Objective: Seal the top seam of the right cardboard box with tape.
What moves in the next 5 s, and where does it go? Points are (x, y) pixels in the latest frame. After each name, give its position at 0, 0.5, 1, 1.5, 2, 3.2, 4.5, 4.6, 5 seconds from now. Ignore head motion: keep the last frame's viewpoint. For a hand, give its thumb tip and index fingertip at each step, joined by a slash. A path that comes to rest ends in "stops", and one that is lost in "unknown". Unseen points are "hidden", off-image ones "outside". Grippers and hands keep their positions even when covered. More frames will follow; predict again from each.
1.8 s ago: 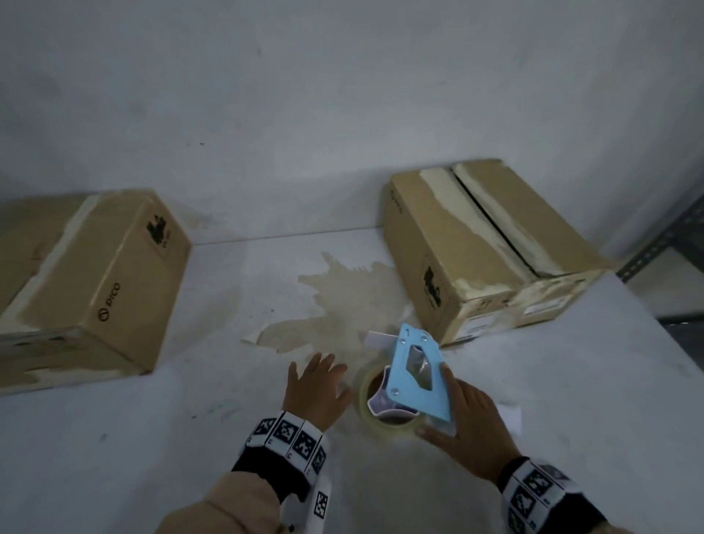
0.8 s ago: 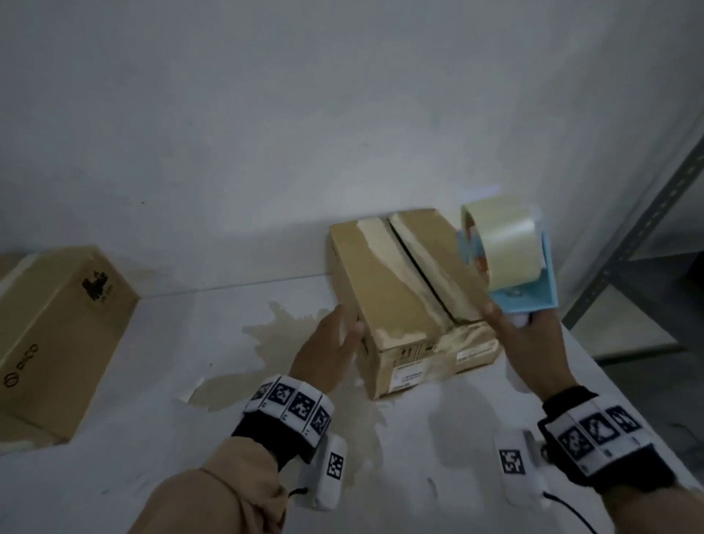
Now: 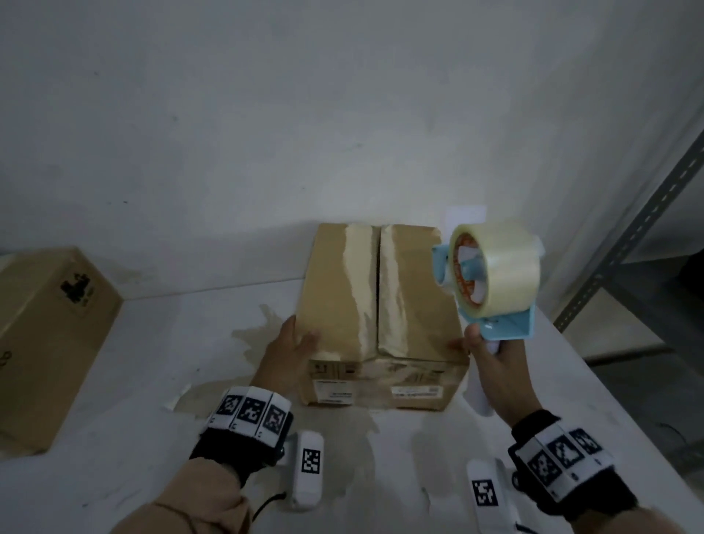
cardboard box with torn paper along its dark top seam: (380, 312) (323, 377) (330, 378) (312, 375) (315, 386) stops
blue tape dispenser with clear tape roll: (492, 279) (455, 301) (374, 216) (295, 192) (289, 203) (268, 266) (261, 276) (261, 276) (268, 277)
left hand: (322, 323)/(305, 314) (274, 431)/(237, 396) (242, 296)/(225, 270) (235, 326)/(215, 323) (239, 244)/(257, 268) (246, 274)/(239, 278) (251, 311)/(259, 301) (251, 310)/(262, 304) (247, 309)/(252, 326)
right hand: (474, 327)/(467, 308) (452, 364)/(437, 328) (374, 276)/(371, 286) (297, 229)/(304, 256) (289, 248)/(281, 279) (274, 321)/(288, 314) unknown

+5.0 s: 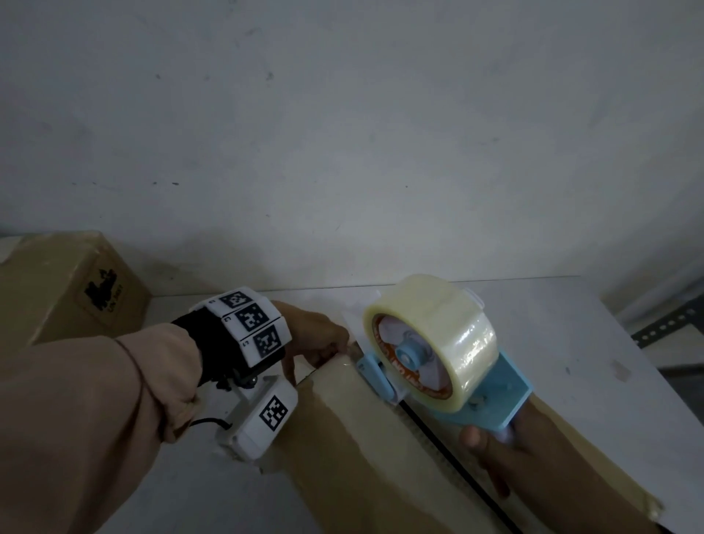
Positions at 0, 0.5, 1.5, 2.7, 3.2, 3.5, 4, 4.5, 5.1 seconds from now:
blue tape dispenser with clear tape roll: (437, 352) (440, 353) (434, 355) (585, 516) (602, 526) outside outside outside outside
left hand: (342, 350)/(343, 369) (354, 399)/(358, 345) (361, 365)/(361, 329) (429, 455)/(430, 407) (453, 481)/(449, 429) (453, 483)/(455, 432) (441, 473)/(454, 424) stops
right hand: (458, 436)/(454, 405) (472, 445)/(491, 441) (453, 424)/(494, 451) outside outside outside outside outside outside

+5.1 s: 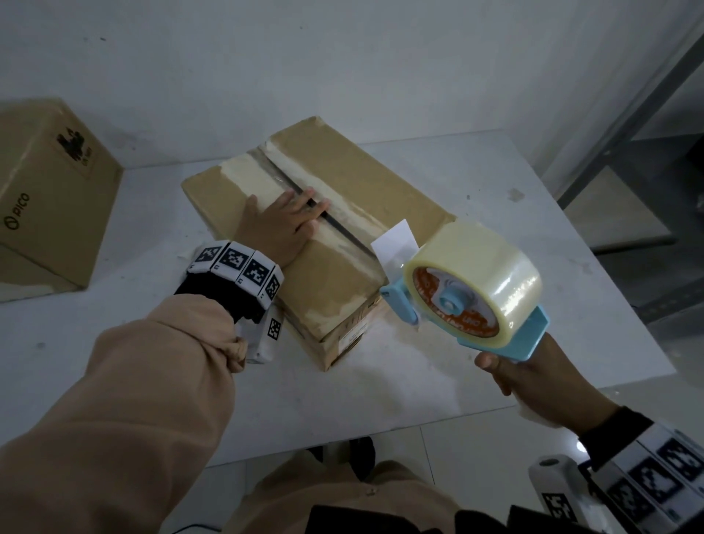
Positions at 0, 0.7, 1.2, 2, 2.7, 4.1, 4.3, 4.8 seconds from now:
cardboard box with torn paper along its dark top seam: (316, 235) (316, 235) (316, 235) (316, 235) (316, 235) (316, 235) (316, 235) (320, 211)
blue tape dispenser with clear tape roll: (471, 290) (512, 288) (484, 269) (484, 262) stops
left hand: (310, 217)/(326, 196) (319, 217)/(329, 195) (402, 275)/(372, 219) (400, 295)/(375, 234) (289, 189)/(279, 164) (259, 158)/(254, 130) (267, 151)/(258, 125) (253, 138)/(249, 130)
right hand: (479, 365)/(477, 360) (483, 334)/(523, 302) (476, 308)/(504, 279) (396, 265)/(392, 242) (355, 259)/(348, 249) (324, 239)/(322, 229) (321, 238)/(321, 224) (345, 215)/(356, 186)

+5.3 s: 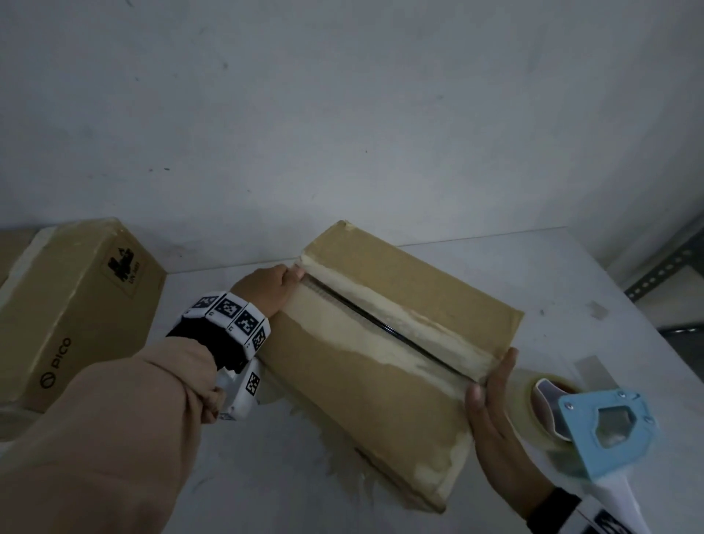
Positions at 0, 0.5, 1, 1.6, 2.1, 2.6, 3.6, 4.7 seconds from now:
cardboard box with torn paper along its dark top seam: (385, 358) (379, 357) (371, 354) (358, 349) (380, 349) (393, 332) (393, 338) (393, 338)
blue tape dispenser with clear tape roll: (585, 421) (585, 421) (585, 421) (585, 421) (585, 421) (585, 421) (585, 421) (551, 308)
left hand: (300, 268)/(287, 282) (381, 352)/(364, 298) (432, 418)/(401, 338) (418, 455)/(404, 355) (365, 377)/(330, 339) (366, 379)/(346, 357) (402, 411)/(364, 368) (375, 310)/(386, 327)
right hand: (476, 377)/(507, 338) (463, 410)/(490, 355) (455, 403)/(463, 331) (438, 379)/(431, 347) (410, 410)/(427, 374) (413, 408)/(403, 379) (555, 453)/(634, 430) (599, 437)/(518, 357)

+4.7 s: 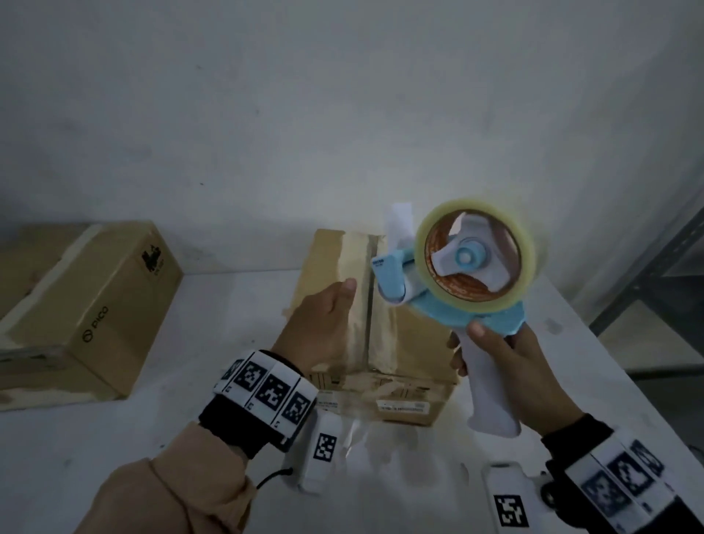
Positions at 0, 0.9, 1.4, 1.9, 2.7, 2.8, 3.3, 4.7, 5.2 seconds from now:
blue tape dispenser with clear tape roll: (464, 268) (424, 257) (424, 270) (424, 281) (336, 310) (333, 311) (335, 315) (318, 297) (458, 339)
left hand: (353, 277)/(362, 296) (338, 289)/(354, 295) (344, 295)/(354, 294) (297, 303)/(301, 309) (264, 345)/(266, 350) (264, 346)/(266, 352) (271, 358)/(273, 364) (272, 323)/(272, 347) (273, 316)/(277, 335)
right hand: (478, 331)/(452, 313) (427, 311)/(406, 313) unknown

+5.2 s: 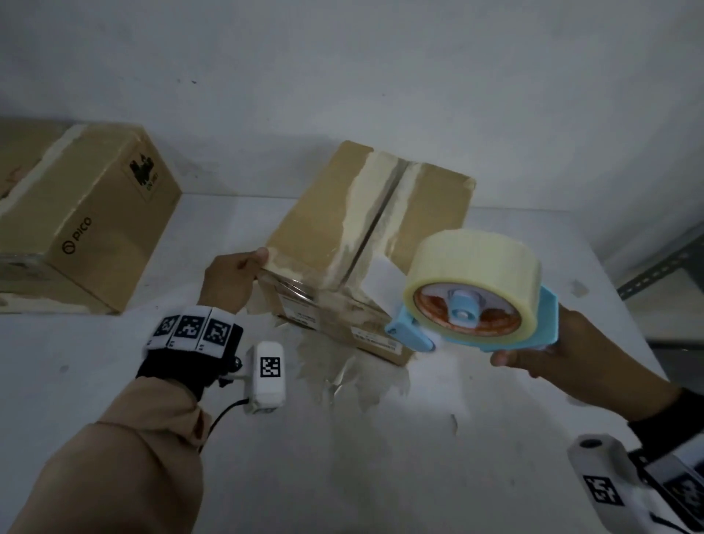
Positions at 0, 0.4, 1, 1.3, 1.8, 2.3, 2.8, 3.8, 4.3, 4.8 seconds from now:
cardboard box with torn paper along its dark top seam: (368, 251) (368, 251) (368, 251) (368, 251) (368, 251) (368, 251) (368, 251) (368, 251) (368, 251) (360, 232)
blue tape dispenser with clear tape roll: (473, 295) (530, 325) (550, 315) (559, 307) (539, 327) (533, 349) (473, 342) (449, 315) stops
left hand: (265, 246)/(270, 268) (264, 244)/(267, 269) (265, 244)/(266, 267) (264, 245)/(266, 270) (281, 247)/(270, 227) (389, 298)/(367, 258) (360, 300)/(348, 295) (325, 294)/(326, 279) (277, 284)/(273, 251) (267, 270)/(260, 254)
right hand: (492, 367)/(487, 323) (545, 400)/(531, 363) (597, 409)/(548, 348) (600, 415)/(566, 346) (555, 406)/(539, 356) (521, 401)/(540, 381) (490, 393)/(511, 368) (358, 303)/(372, 295) (393, 322)/(414, 300) (435, 312)/(444, 296)

